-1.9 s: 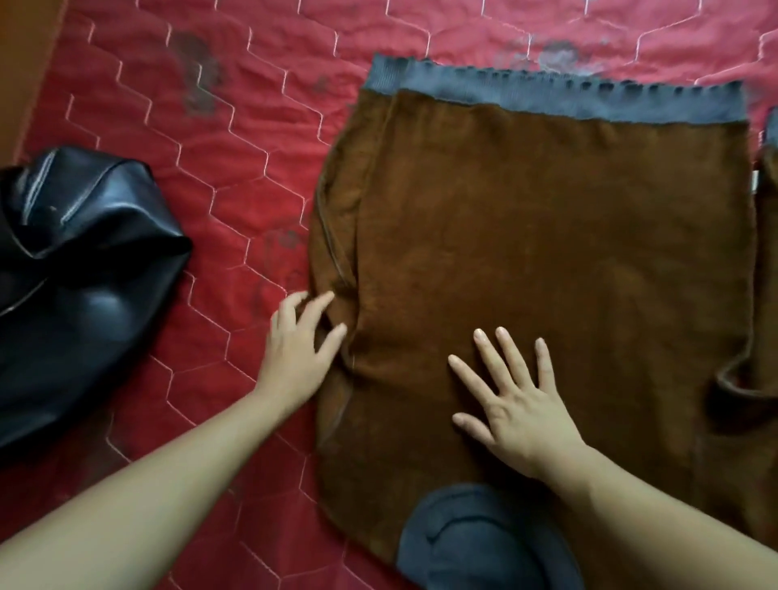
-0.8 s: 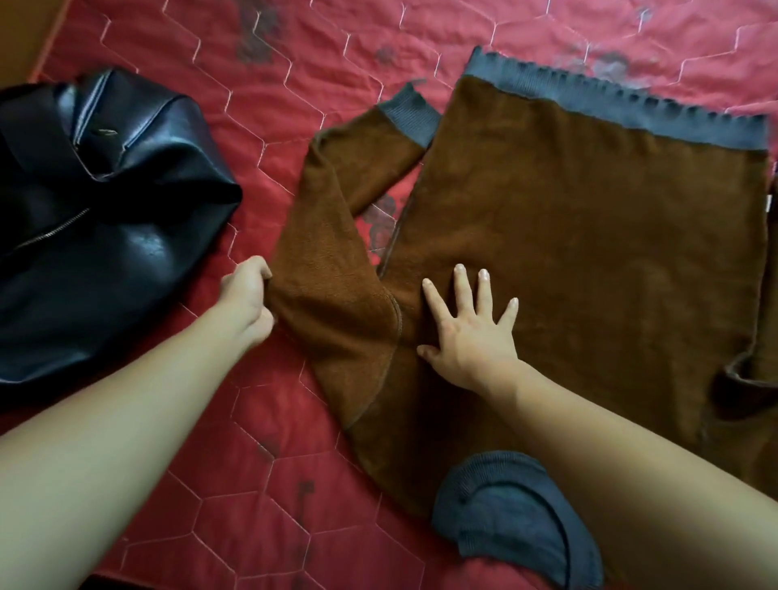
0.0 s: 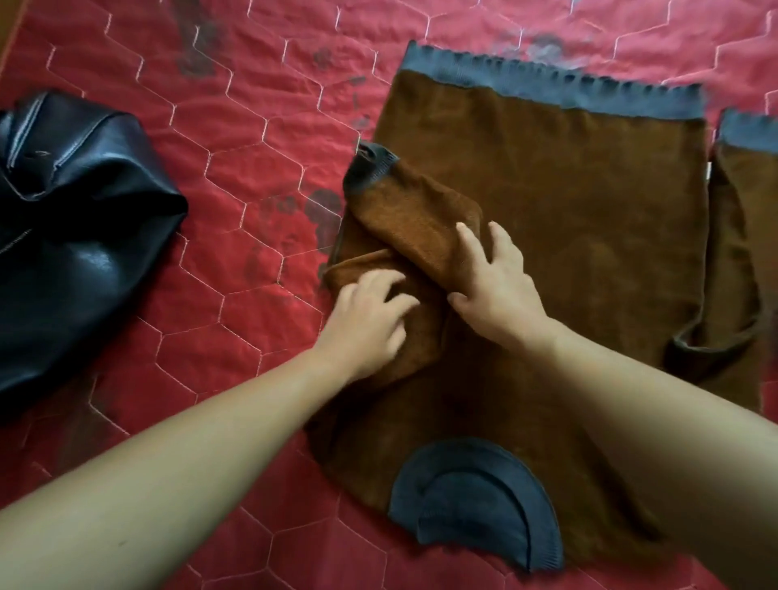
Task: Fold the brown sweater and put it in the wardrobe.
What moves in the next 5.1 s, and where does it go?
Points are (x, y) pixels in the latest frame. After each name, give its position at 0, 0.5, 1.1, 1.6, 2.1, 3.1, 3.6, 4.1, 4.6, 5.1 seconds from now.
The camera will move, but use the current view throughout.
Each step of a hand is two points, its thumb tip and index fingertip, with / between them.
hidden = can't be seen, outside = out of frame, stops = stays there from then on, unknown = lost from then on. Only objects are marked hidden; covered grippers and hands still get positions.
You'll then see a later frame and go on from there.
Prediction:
brown sweater with gray trim: (529, 268) (516, 279) (519, 276) (509, 279) (517, 262) (513, 285) (525, 293) (552, 298) (548, 285) (516, 280)
left hand: (403, 324)/(414, 297) (381, 283)/(373, 269) (383, 245)/(390, 254) (363, 248)/(369, 256) (390, 231)/(400, 223) (345, 276)/(338, 257) (409, 372)/(408, 317) (630, 418)/(636, 377) (605, 316)/(580, 317) (554, 346)/(576, 330)
right hand: (451, 296)/(464, 223) (537, 264)/(543, 264) (573, 121)/(563, 113) (509, 165)/(511, 151) (494, 69)/(468, 64) (371, 403)/(371, 395) (457, 420)/(461, 414) (736, 374)/(749, 379) (621, 351)/(596, 316) (621, 214)/(606, 159)

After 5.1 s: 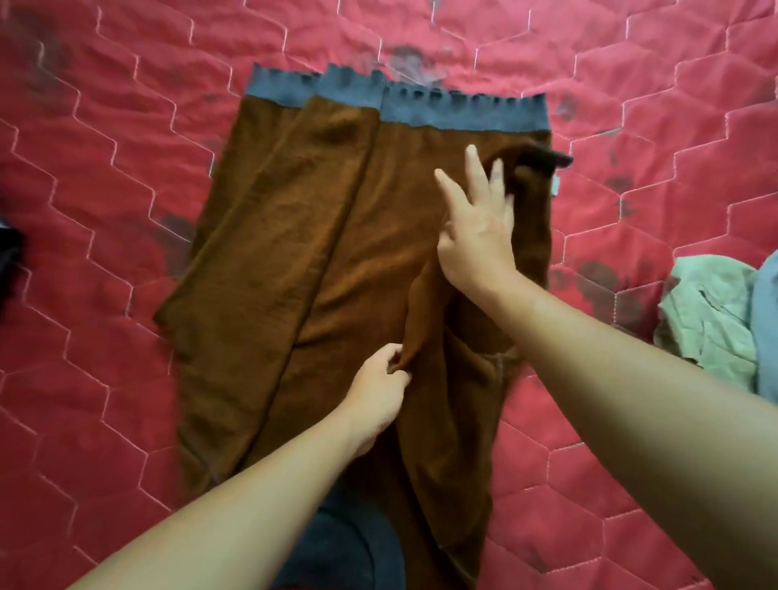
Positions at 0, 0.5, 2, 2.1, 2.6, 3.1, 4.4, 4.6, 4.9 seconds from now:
brown sweater with gray trim: (359, 304) (358, 306) (366, 301) (365, 299) (377, 290) (368, 289) (356, 316) stops
left hand: (405, 369)/(425, 352) (404, 342)/(405, 338) (415, 351)/(421, 348) (414, 351)/(419, 349) (404, 172)/(389, 144) (378, 171)/(379, 134) (254, 547)/(271, 468) (206, 552)/(254, 496) (171, 512)/(241, 471)
right hand: (456, 234)/(439, 178) (454, 172)/(494, 164) (446, 202)/(452, 203) (442, 186)/(451, 169) (448, 154)/(427, 131) (437, 172)/(448, 131) (402, 558)/(418, 482) outside/(422, 534) (459, 543)/(431, 504)

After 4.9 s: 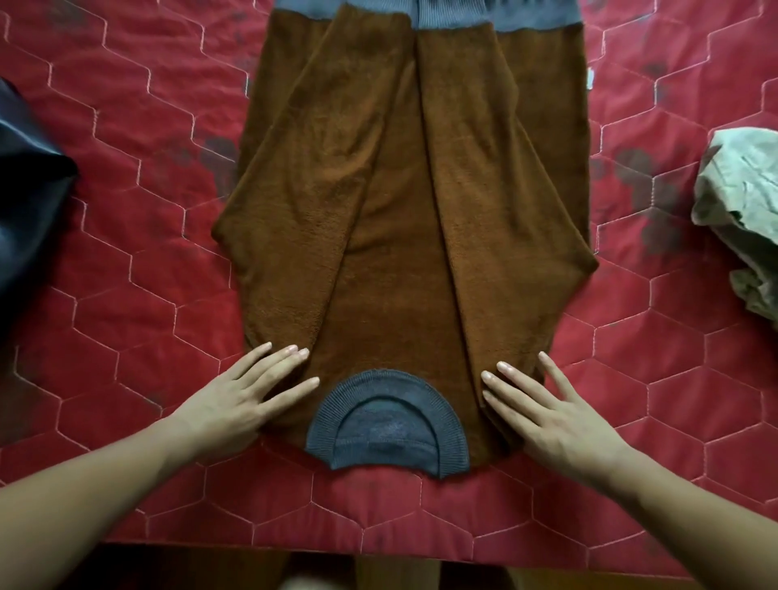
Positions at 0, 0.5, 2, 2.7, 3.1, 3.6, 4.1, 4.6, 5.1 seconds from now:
brown sweater with gray trim: (405, 225) (411, 174) (413, 273) (415, 222) (413, 237) (412, 253) stops
left hand: (251, 410)/(311, 369) (281, 263)/(287, 237) (292, 235)/(302, 220) (281, 239)/(275, 242) (257, 281)/(256, 285) (265, 285)/(242, 239) (362, 311)/(364, 258) (387, 217)/(386, 170) (342, 235)/(330, 190)
right hand: (517, 416)/(488, 386) (534, 283)/(517, 267) (540, 243)/(535, 244) (542, 253)/(542, 260) (568, 296)/(562, 311) (556, 305)/(584, 278) (443, 320)/(461, 266) (442, 219)/(461, 170) (480, 227)/(503, 183)

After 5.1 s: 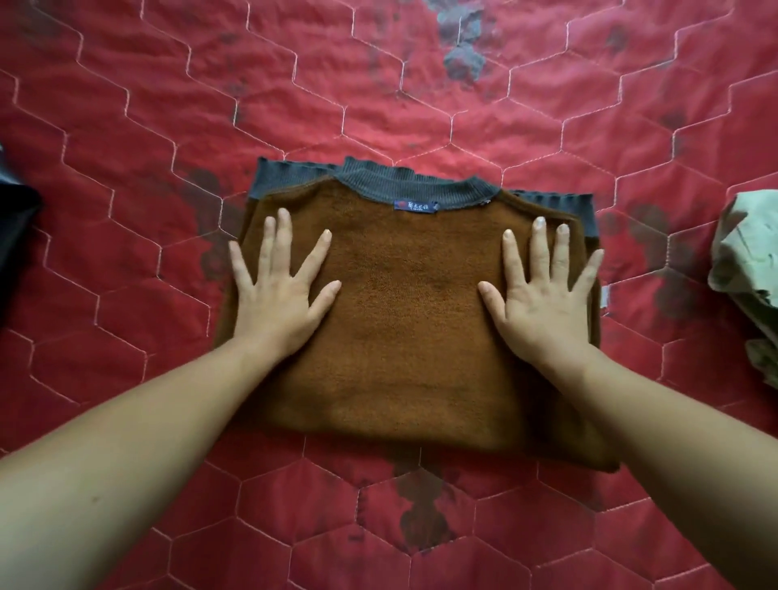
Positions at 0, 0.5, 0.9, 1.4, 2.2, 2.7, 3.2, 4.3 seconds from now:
brown sweater with gray trim: (413, 310) (409, 310) (404, 316) (527, 318) (516, 322) (508, 317) (511, 324) hidden
left hand: (333, 283)/(321, 234) (273, 315)/(227, 268) (275, 325)/(271, 288) (607, 360)/(568, 296) (500, 364)/(504, 308) (481, 307)/(458, 249) (466, 309)/(428, 284) unknown
right hand: (483, 281)/(510, 233) (439, 340)/(445, 283) (438, 346)/(443, 295) (632, 305)/(571, 330) (537, 323)/(555, 272) (533, 311)/(551, 266) (558, 322)/(566, 306) unknown

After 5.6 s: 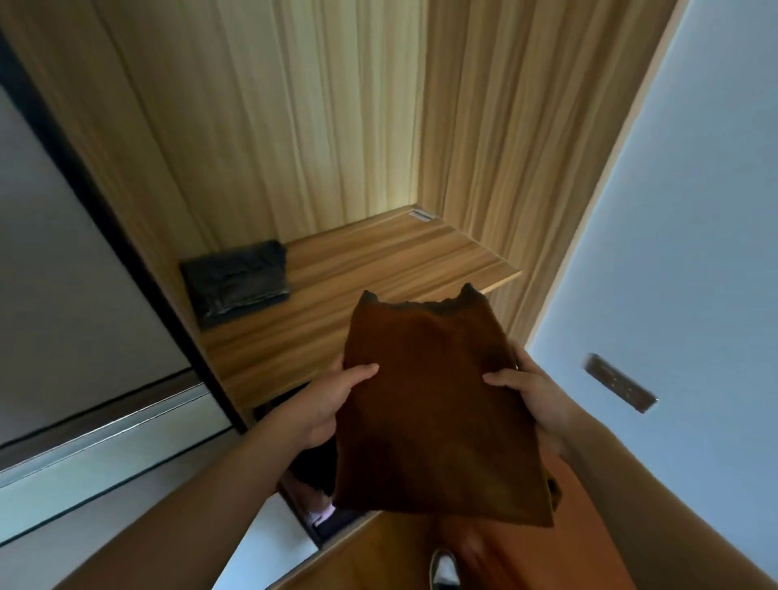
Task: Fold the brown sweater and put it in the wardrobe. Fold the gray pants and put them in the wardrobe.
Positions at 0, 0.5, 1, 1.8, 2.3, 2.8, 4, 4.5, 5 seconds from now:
brown sweater with gray trim: (435, 408) (410, 300) (392, 238) (374, 236) (373, 237) (379, 232) hidden hidden hidden
left hand: (384, 365)/(370, 348) (371, 289)/(349, 291) (354, 235)/(343, 236) (369, 254)/(350, 241) (366, 255)/(348, 247) (331, 304)/(318, 299) outside unknown
right hand: (482, 379)/(483, 342) (435, 282)/(423, 260) (411, 221)/(403, 207) (379, 246)/(380, 234) (378, 246)/(379, 235) (373, 269)/(365, 264) outside unknown

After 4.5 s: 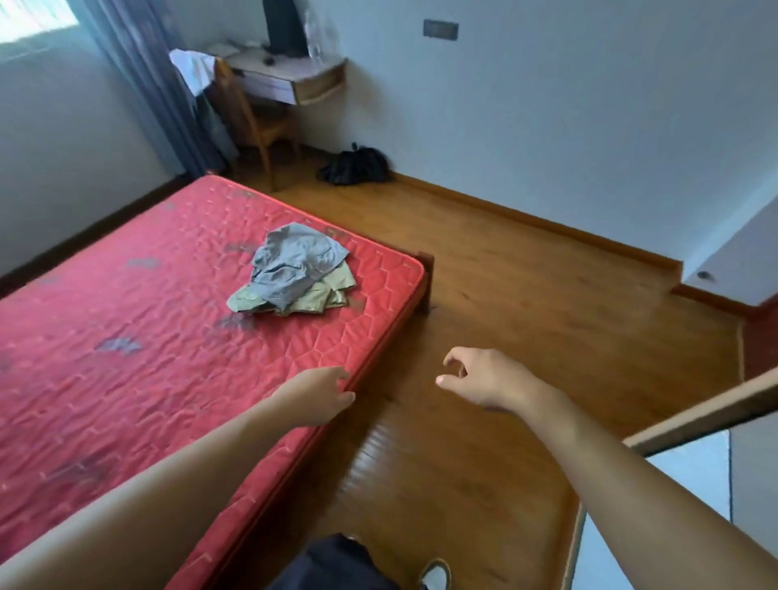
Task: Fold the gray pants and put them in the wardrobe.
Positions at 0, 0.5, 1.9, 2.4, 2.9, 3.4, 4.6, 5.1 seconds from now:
gray pants: (292, 262) (292, 262) (292, 262) (284, 236) (240, 177) (174, 122) (113, 179) (126, 183)
left hand: (350, 393)/(348, 376) (304, 325)/(299, 319) (291, 307)/(295, 308) (257, 258)/(256, 251) (148, 143)/(150, 144) outside outside outside
right hand: (436, 377)/(446, 364) (365, 284)/(374, 279) (353, 260)/(346, 264) (327, 211)/(324, 212) (282, 115)/(277, 112) outside outside/(69, 14) (64, 38)/(50, 43)

